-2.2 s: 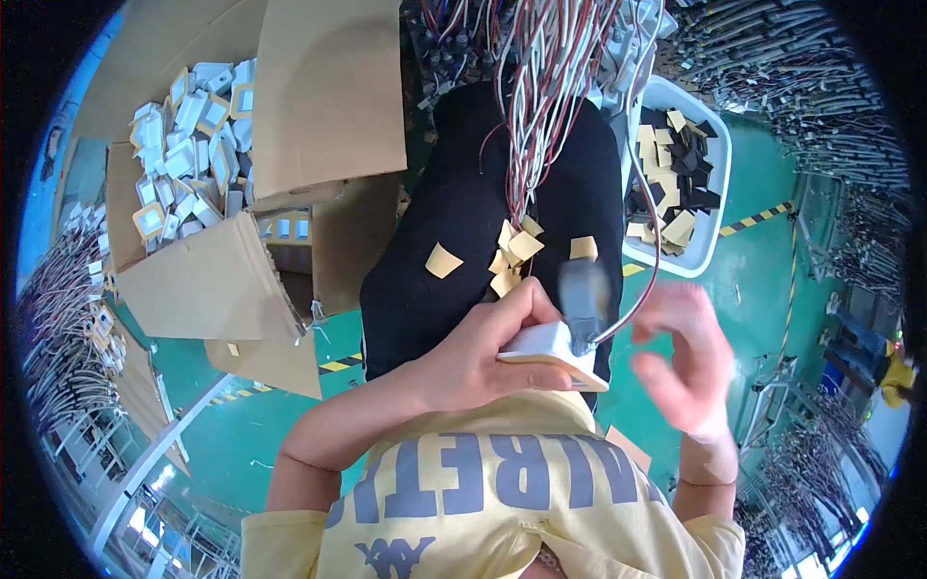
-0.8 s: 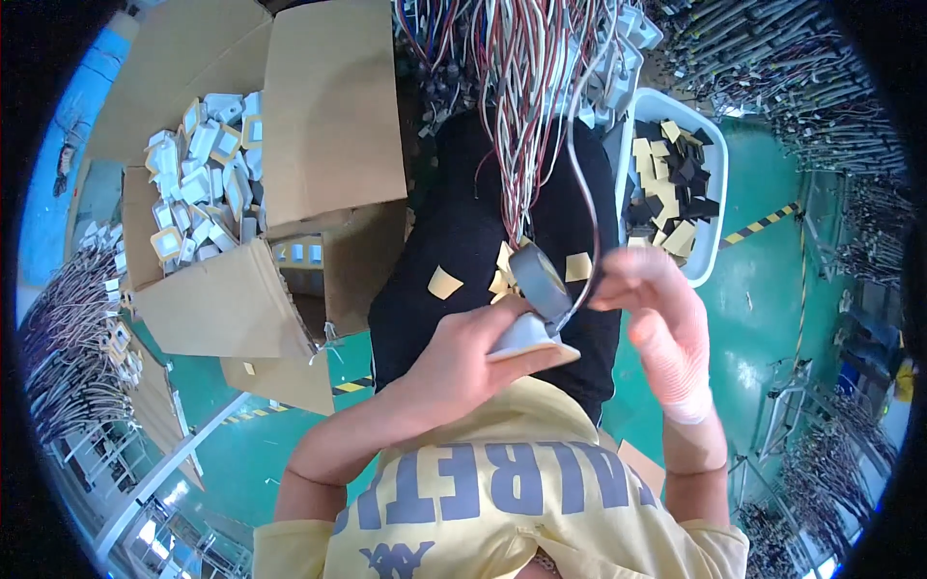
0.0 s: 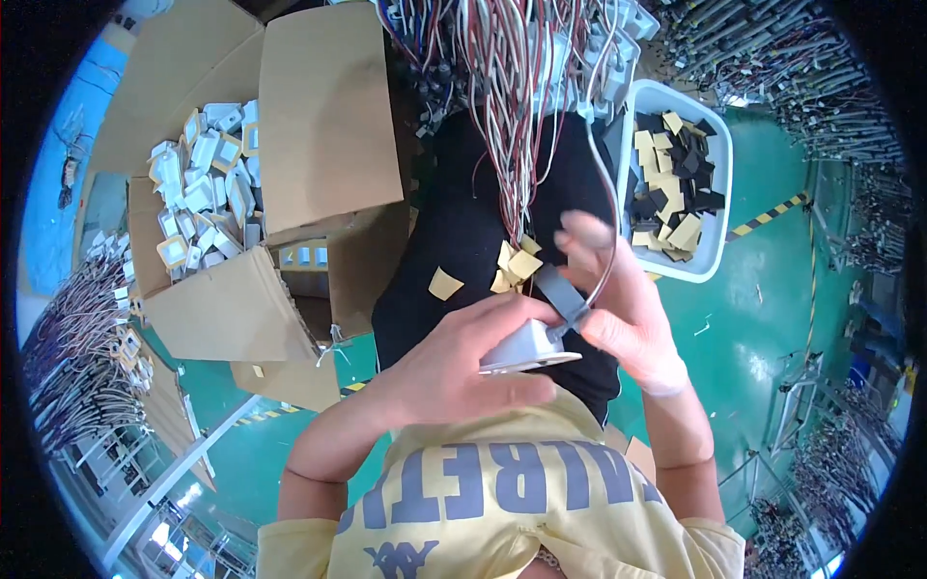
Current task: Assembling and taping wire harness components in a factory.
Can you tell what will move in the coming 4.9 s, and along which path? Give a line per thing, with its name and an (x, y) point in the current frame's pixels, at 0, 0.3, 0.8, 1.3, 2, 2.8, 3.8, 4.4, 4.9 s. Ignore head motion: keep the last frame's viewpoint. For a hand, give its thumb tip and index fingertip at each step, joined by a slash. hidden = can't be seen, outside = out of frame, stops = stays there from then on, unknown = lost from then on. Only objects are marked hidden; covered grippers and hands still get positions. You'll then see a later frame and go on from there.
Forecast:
gray tape roll: (559, 294) (566, 299) (581, 307) hidden hidden hidden hidden hidden hidden
white plastic housing with tan rim: (526, 349) (521, 331) (532, 340) (571, 347) (625, 356) (549, 55) hidden hidden hidden
red and white wire lead: (614, 240) (616, 236) (627, 229) (583, 228) (511, 229) hidden hidden hidden hidden
red and white wire lead: hidden hidden hidden hidden hidden (553, 165) (584, 257) (598, 316) (662, 231)
bundle of red and white wires: (514, 116) (514, 116) (514, 116) (514, 116) (514, 116) (468, 64) (503, 120) stops
left hand: (554, 382)/(551, 322) (550, 342)/(554, 326) (559, 322)/(550, 323) (527, 258)/(529, 248) (583, 262)/(592, 224) (527, 134)/(524, 137) (536, 297)/(544, 316) (263, 152)/(247, 150) (354, 221)/(338, 193)
right hand: (599, 326)/(573, 233) (593, 325)/(543, 272) (546, 334)/(569, 286) (605, 353)/(592, 327) (641, 334)/(625, 322) (564, 169)/(561, 167) (559, 279)/(548, 284) (563, 391)/(564, 384) (578, 281)/(577, 288)

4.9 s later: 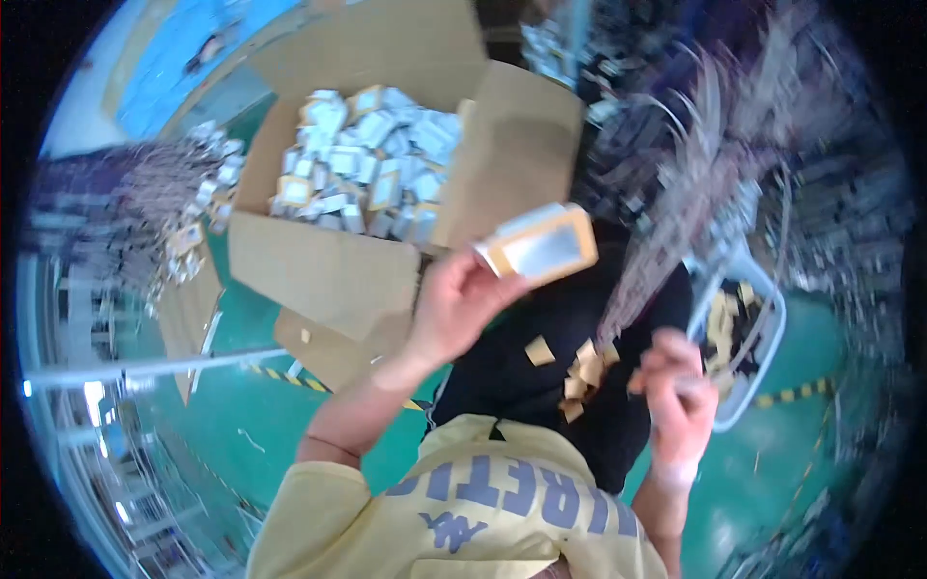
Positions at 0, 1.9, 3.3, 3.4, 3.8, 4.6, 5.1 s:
gray tape roll: hidden hidden hidden hidden hidden (641, 440) (624, 421)
white plastic housing with tan rim: (540, 246) (612, 409) (609, 399) (616, 405) (644, 389) (673, 341) (691, 338)
red and white wire lead: (717, 375) (692, 411) (677, 373) (686, 359) (656, 344) (651, 382) (655, 364)
left hand: (515, 274)/(508, 245) (610, 432)/(644, 378) (624, 419)/(629, 395) (628, 409)/(637, 394) (638, 363)/(652, 358) (601, 349)/(606, 311) (595, 396)/(610, 375)
right hand: (650, 390)/(647, 394) (660, 412)/(662, 411) (648, 383)/(648, 389) (679, 360)/(675, 368) (651, 412)/(659, 399) (647, 395)/(627, 402) (635, 386)/(631, 383)

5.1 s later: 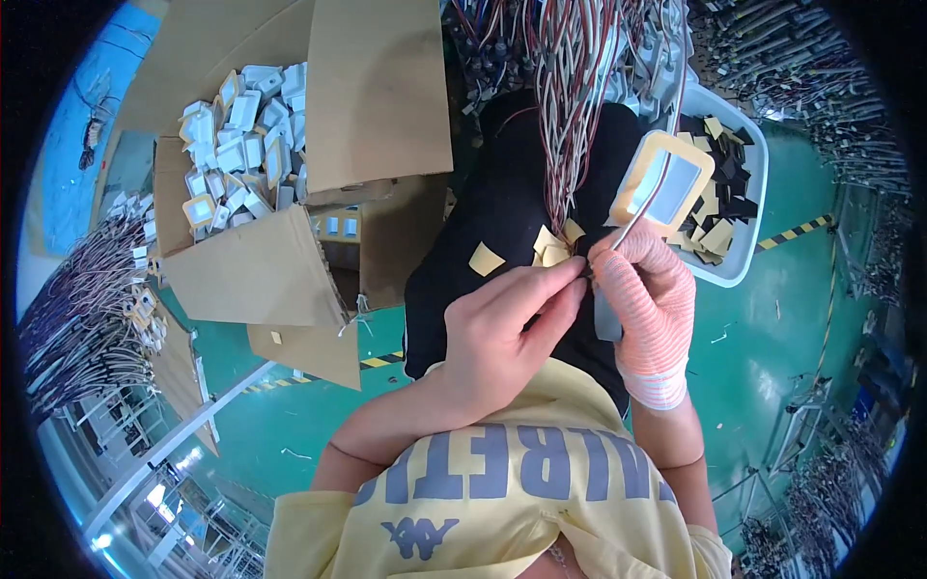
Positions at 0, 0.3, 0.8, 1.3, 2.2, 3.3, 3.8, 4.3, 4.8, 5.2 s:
gray tape roll: (607, 317) (626, 310) (613, 312) (618, 314) (605, 290) (731, 264) (725, 270) (715, 279) (701, 292) (675, 315)
white plastic housing with tan rim: (662, 184) (657, 185) (664, 188) (675, 186) (634, 189) (661, 115) (676, 127) (687, 164) (674, 180) (669, 183)
red and white wire lead: (626, 232) (632, 236) (616, 242) (629, 241) (583, 230) (662, 189) (682, 198) (668, 240) (652, 241) (661, 238)
black adhesive foam pad: hidden hidden hidden hidden hidden (728, 221) (692, 207) (688, 244) (664, 259) (670, 250)
left hand: (563, 293)/(572, 262) (565, 303)/(573, 277) (476, 200)/(616, 194) (564, 297)/(577, 192) (568, 252)/(568, 243) (657, 204)/(669, 201) (681, 206)/(687, 203) (658, 238)/(673, 243) (648, 252)/(660, 257) (658, 249)/(663, 249)
right hand: (607, 267)/(600, 264) (616, 250)/(610, 264) (595, 263)/(595, 265) (604, 254)/(600, 266) (602, 233)/(595, 236) (734, 223)/(724, 226) (737, 231)/(748, 212) (709, 253)/(711, 236) (686, 270)/(689, 243) (672, 275)/(674, 266)

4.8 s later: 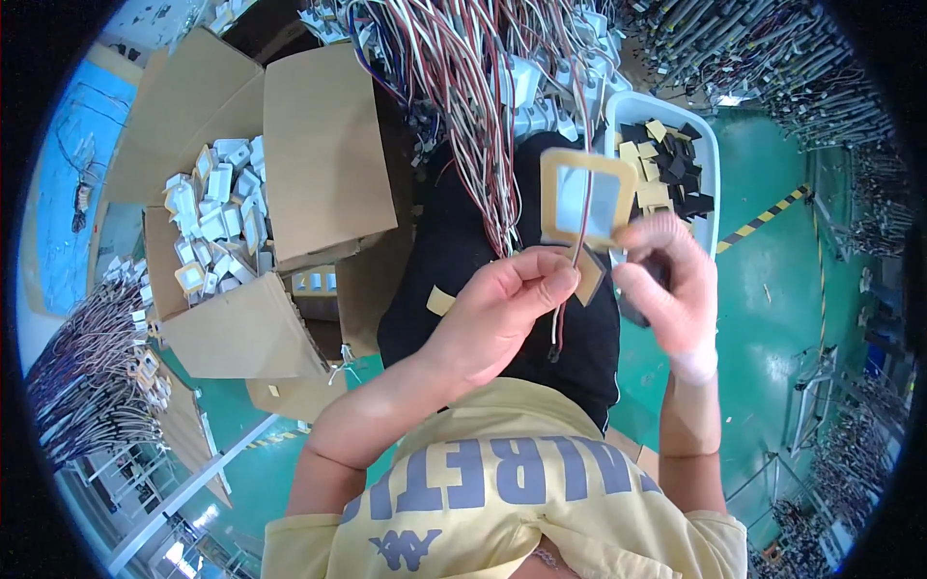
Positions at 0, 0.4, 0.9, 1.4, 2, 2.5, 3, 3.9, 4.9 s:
gray tape roll: (634, 301) (611, 328) (645, 296) (617, 302) (640, 289) (626, 302) (692, 316) (652, 243) (564, 295)
white plastic housing with tan rim: (587, 198) (583, 203) (594, 208) (597, 201) (611, 199) (598, 194) (576, 200) (602, 127) (538, 151)
red and white wire lead: (574, 262) (583, 258) (591, 257) (590, 246) (615, 254) (596, 241) (566, 228) (542, 222) (525, 240)
black adhesive foam pad: (588, 276) (596, 267) (609, 250) (611, 249) (612, 263) (612, 251) (677, 268) (622, 161) (521, 240)
left hand: (569, 274)/(586, 276) (580, 268)/(588, 267) (583, 284)/(585, 275) (585, 265)/(583, 263) (610, 289)/(608, 278) (582, 263)/(588, 257) (564, 241)/(575, 242) (535, 254)/(531, 247) (514, 270)/(480, 244)
right hand: (615, 282)/(615, 256) (602, 290)/(604, 281) (615, 272)/(622, 278) (608, 274)/(616, 271) (605, 279)/(618, 276) (614, 270)/(624, 273) (688, 277)/(684, 277) (668, 164)/(630, 165) (550, 247)/(551, 256)

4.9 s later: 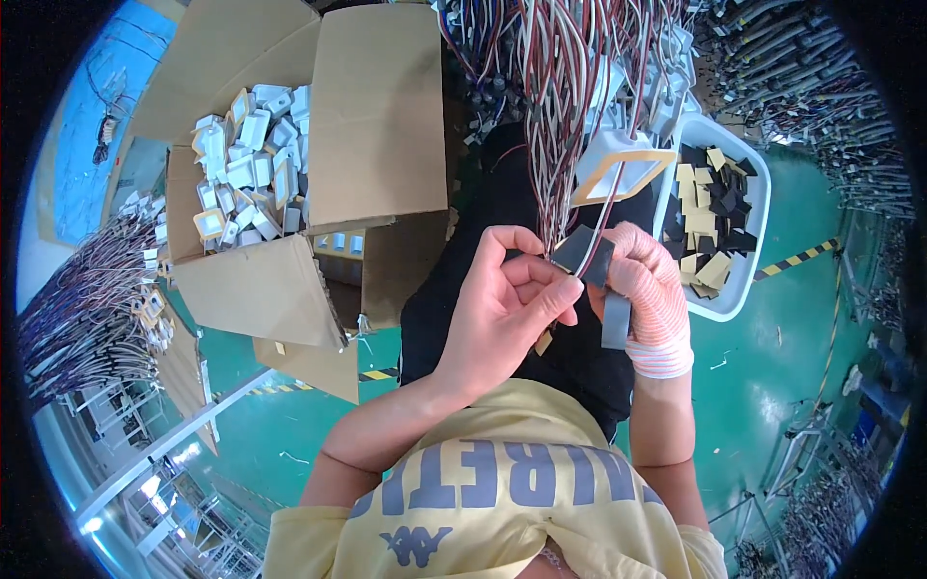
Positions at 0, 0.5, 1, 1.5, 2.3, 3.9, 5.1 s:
gray tape roll: (616, 320) (609, 332) (600, 342) (605, 369) (638, 395) (626, 394) (604, 380)
white plastic housing with tan rim: (620, 168) (633, 174) (654, 186) (629, 233) (568, 380) (552, 404) (553, 320)
red and white wire lead: (588, 256) (586, 256) (612, 254) (584, 323) (602, 317) (611, 320) (566, 247)
black adhesive foam pad: (584, 255) (585, 259) (590, 284) (598, 300) (567, 389) (579, 373) (553, 290)
left hand: (573, 286)/(540, 250) (570, 285)/(568, 258) (581, 308)/(584, 276) (568, 314)/(525, 205) (526, 340)/(608, 321) (491, 316)/(598, 389) (603, 352)/(597, 327)
right hand: (612, 268)/(610, 277) (610, 273)/(602, 260) (591, 286)/(583, 270) (601, 309)/(595, 310) (589, 356)/(585, 351) (583, 364)/(578, 360) (683, 346)/(624, 286)

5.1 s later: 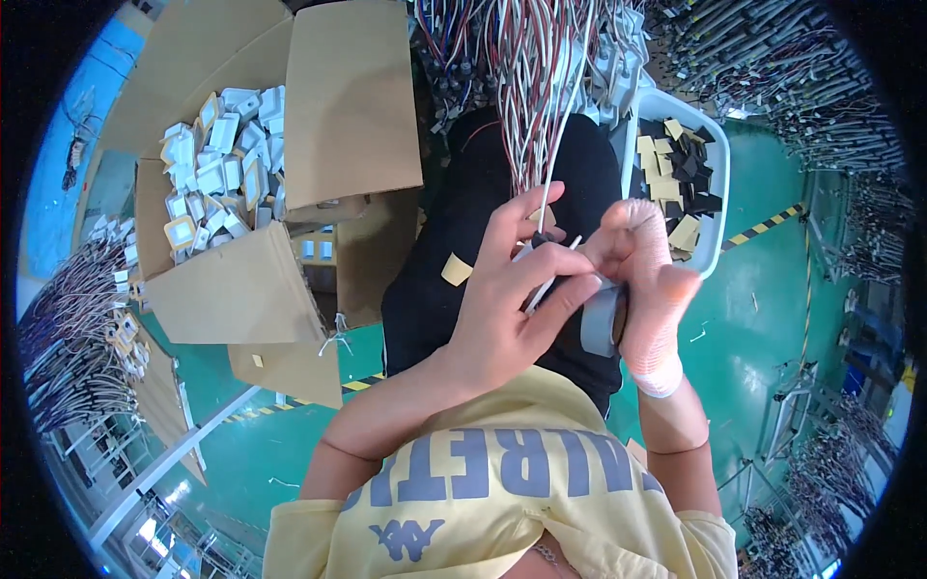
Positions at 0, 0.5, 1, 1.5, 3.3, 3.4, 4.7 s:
gray tape roll: (603, 317) (610, 291) (630, 301) (625, 274) (634, 299) (634, 300) (577, 267)
white plastic housing with tan rim: (542, 268) (535, 262) (545, 274) (560, 308) (564, 289) (564, 289) (561, 323)
red and white wire lead: (546, 195) (538, 187) (583, 205) (624, 237) (613, 219) (613, 219) (638, 244)
black adhesive foam pad: (539, 239) (531, 226) (565, 249) (585, 282) (577, 269) (577, 269) hidden
left hand: (596, 293)/(586, 269) (579, 286)/(566, 259) (570, 319)/(547, 232) (583, 328)/(553, 264) (543, 305)/(539, 272) (542, 302)/(538, 272) (581, 345)/(553, 293)
right hand: (676, 260)/(605, 230) (596, 302)/(594, 284) (600, 290)/(599, 280) (593, 279)/(586, 278) (651, 253)/(594, 284) (652, 249)/(593, 285) (583, 297)/(590, 260)

